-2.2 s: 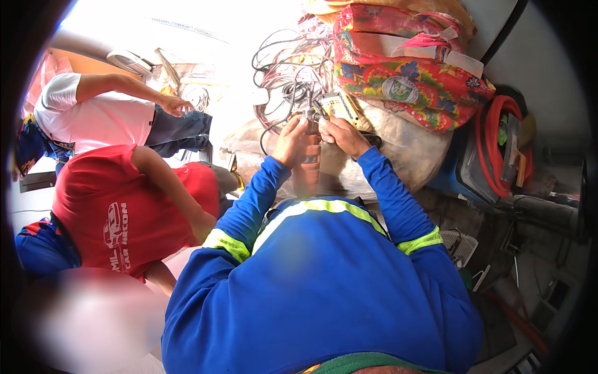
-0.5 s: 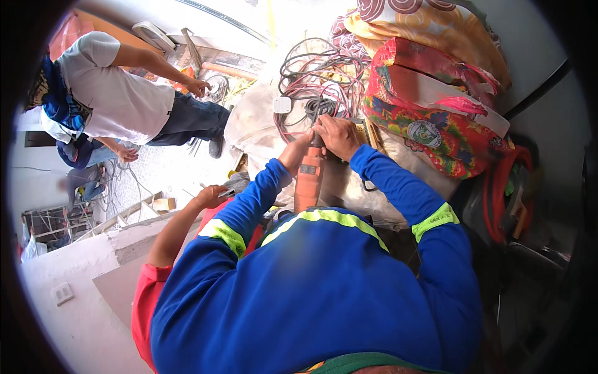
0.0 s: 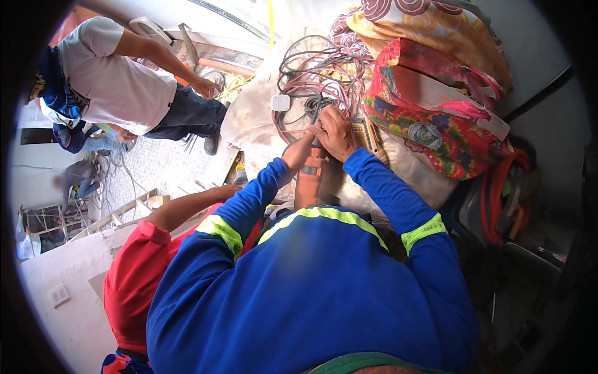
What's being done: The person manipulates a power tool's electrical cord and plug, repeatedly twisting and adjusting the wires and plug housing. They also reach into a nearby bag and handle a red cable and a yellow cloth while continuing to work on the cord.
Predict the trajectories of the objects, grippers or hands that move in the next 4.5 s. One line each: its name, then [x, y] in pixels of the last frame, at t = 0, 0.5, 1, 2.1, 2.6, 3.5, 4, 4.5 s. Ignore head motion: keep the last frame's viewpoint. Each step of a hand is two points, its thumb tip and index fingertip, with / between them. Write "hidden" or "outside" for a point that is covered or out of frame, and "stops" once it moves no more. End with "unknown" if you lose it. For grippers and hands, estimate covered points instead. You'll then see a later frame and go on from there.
orange electric drill: [310, 168] [303, 172] [307, 178] [332, 195] [316, 179] [307, 174] stops
small metal chuck key: hidden hidden hidden [347, 187] [330, 174] [318, 137] [324, 140] [319, 144]
left hand: [311, 130]/[324, 138] [300, 131]/[316, 144] [313, 166]/[310, 154] [338, 202]/[329, 181] [324, 181]/[315, 161] [300, 136]/[315, 143] [302, 136]/[316, 140] [294, 136]/[316, 141]
right hand: [309, 130]/[322, 123] [305, 134]/[312, 127] [359, 157]/[347, 162] [341, 171]/[341, 176] [331, 150]/[327, 163] [320, 134]/[325, 138] [334, 136]/[330, 136] [324, 145]/[321, 137]

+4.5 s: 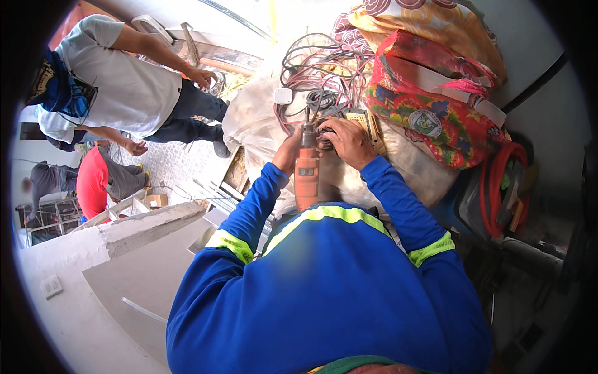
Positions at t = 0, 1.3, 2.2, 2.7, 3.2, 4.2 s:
orange electric drill: [306, 166] [312, 172] [312, 170] [311, 172] [311, 167] [334, 191]
small metal chuck key: [321, 133] hidden hidden [324, 141] [332, 162] hidden
left hand: [297, 127]/[317, 133] [313, 134]/[318, 129] [312, 134]/[320, 129] [317, 134]/[321, 129] [323, 147]/[317, 136] [339, 194]/[331, 176]
right hand: [326, 133]/[323, 126] [333, 146]/[324, 123] [331, 145]/[320, 122] [331, 147]/[318, 119] [348, 141]/[331, 162] [339, 164]/[338, 180]

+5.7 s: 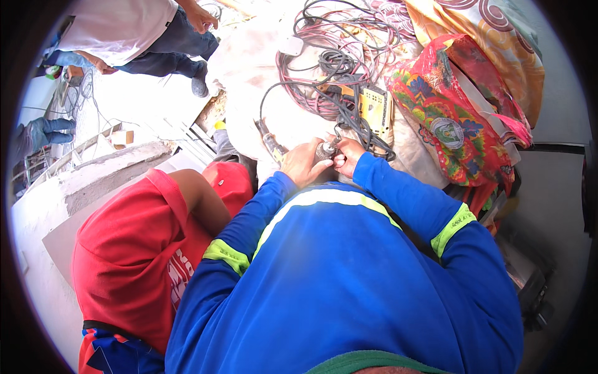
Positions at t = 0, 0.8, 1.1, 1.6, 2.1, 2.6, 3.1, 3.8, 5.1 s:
orange electric drill: [323, 157] [307, 149] [308, 147] [314, 136] [309, 135] [305, 134] [312, 136] [303, 137] [288, 135]
left hand: [331, 162]/[322, 142] [312, 133]/[313, 121] [320, 138]/[316, 124] [323, 142]/[315, 122] [331, 139]/[315, 127] [330, 139]/[322, 126] [329, 146]/[318, 129] [318, 132]/[303, 123] [305, 118]/[301, 105]
right hand: [328, 143]/[322, 144] [332, 120]/[327, 127] [329, 102]/[329, 120] [333, 99]/[329, 112] [324, 97]/[325, 113] [327, 93]/[325, 108] [323, 93]/[315, 106] [330, 94]/[322, 111] [308, 86]/[295, 100]

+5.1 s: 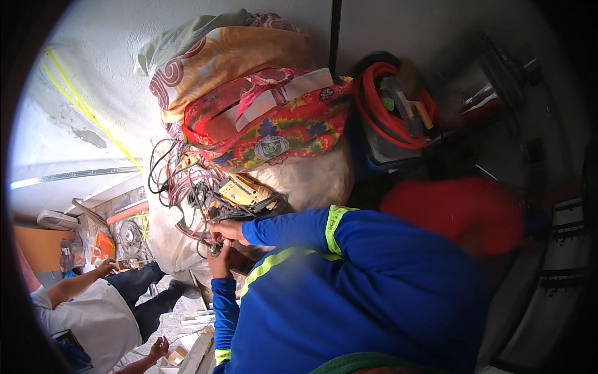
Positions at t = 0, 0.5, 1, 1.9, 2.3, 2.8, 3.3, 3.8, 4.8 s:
orange electric drill: [234, 259] [226, 258] [203, 217] hidden hidden hidden hidden [251, 242] [270, 238]
steel trowels with orange and black handles: [411, 110] [411, 110] [411, 110] [411, 110] [411, 110] [400, 103] [466, 119] [450, 170] [418, 131]
left hand: [227, 241]/[219, 236] [213, 239]/[212, 242] [258, 198]/[270, 188] [397, 138]/[416, 138] [385, 131]/[407, 143] [388, 125]/[401, 140] [404, 101]/[421, 114] [417, 48]/[436, 53] [458, 13]/[479, 23]
right hand: [206, 225]/[212, 239] [342, 76]/[324, 76] [306, 83]/[299, 66] [488, 104]/[480, 96] [435, 113]/[441, 105] [406, 117]/[416, 110] [457, 126]/[460, 121] [440, 182]/[444, 180] [413, 144]/[422, 144]

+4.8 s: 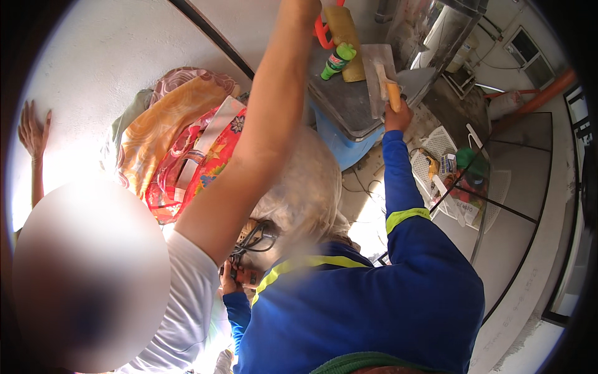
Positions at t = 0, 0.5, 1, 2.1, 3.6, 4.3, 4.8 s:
steel trowels with orange and black handles: [386, 86] [368, 91] [399, 82] [346, 72] [343, 85] stops
left hand: outside outside [226, 168]/[224, 163] [230, 261]/[234, 264] [234, 262]/[235, 264] [228, 264]/[232, 269] [230, 267]/[233, 269]
right hand: [387, 102]/[396, 98] [376, 108]/[383, 101] [398, 97]/[406, 98] [347, 79]/[357, 71] [341, 243]/[342, 235] [387, 288]/[384, 294] [328, 243]/[325, 236]

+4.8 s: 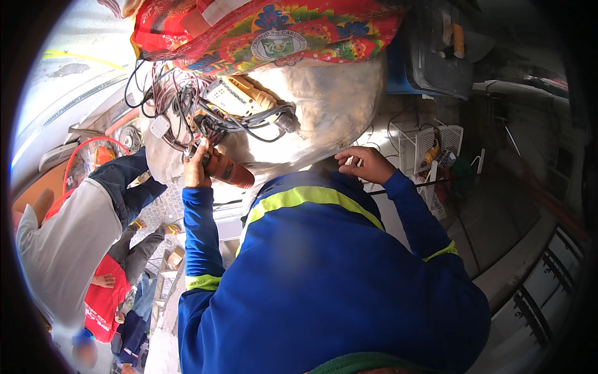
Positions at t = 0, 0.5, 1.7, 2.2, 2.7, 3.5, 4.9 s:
orange electric drill: [221, 166] [225, 164] [234, 157] [240, 151] [240, 150] [241, 148] [235, 159]
left hand: [204, 141]/[206, 144] [212, 137]/[212, 142] [224, 125]/[221, 125] [229, 116]/[223, 115] [229, 113]/[222, 112] [230, 113]/[222, 115] [223, 126]/[220, 123]
right hand: [339, 168]/[336, 157] [447, 329]/[413, 344] [467, 350]/[441, 366] [438, 352]/[427, 347] [454, 293]/[430, 288] [435, 315]/[419, 310] [402, 295]/[365, 290]

